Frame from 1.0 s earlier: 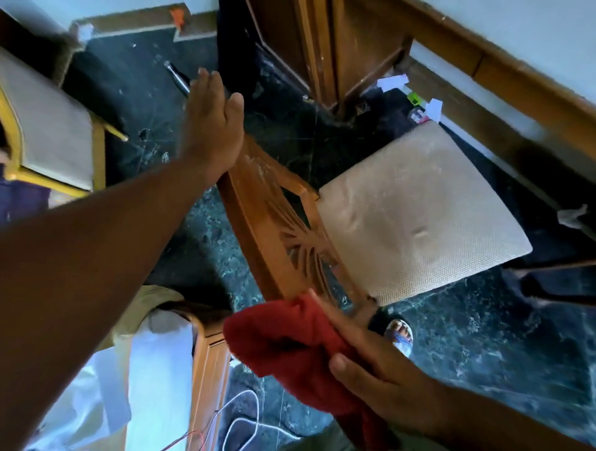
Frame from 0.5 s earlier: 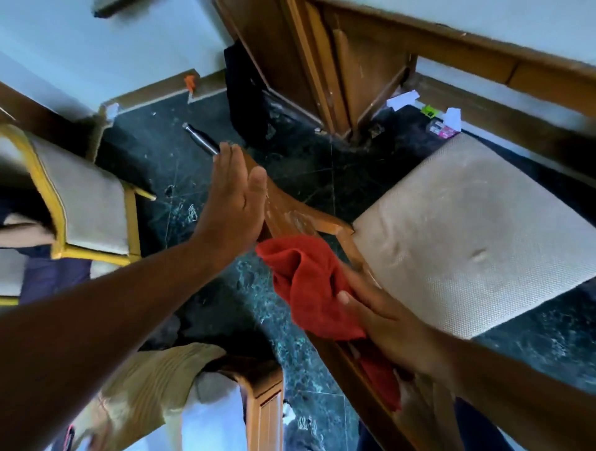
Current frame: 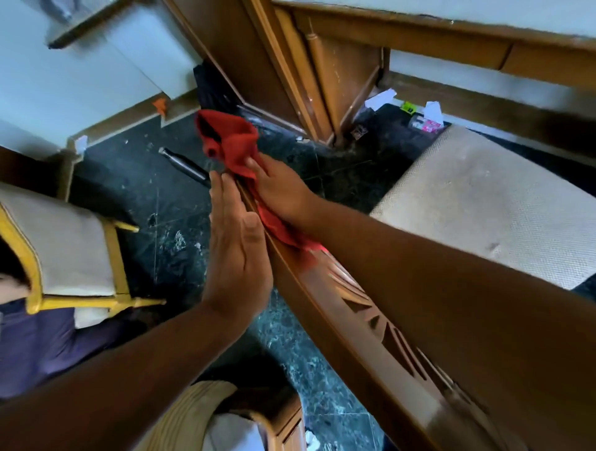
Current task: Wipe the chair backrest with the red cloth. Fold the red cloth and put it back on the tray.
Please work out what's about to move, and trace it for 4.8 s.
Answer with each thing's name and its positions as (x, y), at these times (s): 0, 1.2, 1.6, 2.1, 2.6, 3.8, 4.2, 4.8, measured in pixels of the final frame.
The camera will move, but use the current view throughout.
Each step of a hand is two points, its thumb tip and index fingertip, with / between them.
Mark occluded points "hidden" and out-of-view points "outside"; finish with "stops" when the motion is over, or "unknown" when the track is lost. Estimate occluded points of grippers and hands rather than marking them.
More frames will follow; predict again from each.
red cloth: (237, 153) (324, 417) (260, 289) (276, 312) outside hidden hidden hidden
left hand: (256, 209)/(228, 170) (260, 150)/(266, 123) (258, 148)/(263, 126) (250, 146)/(259, 132) (415, 297)/(425, 239) unknown
right hand: (248, 163)/(242, 167) (319, 428)/(268, 336) (272, 320)/(239, 247) (283, 317)/(255, 255) outside unknown

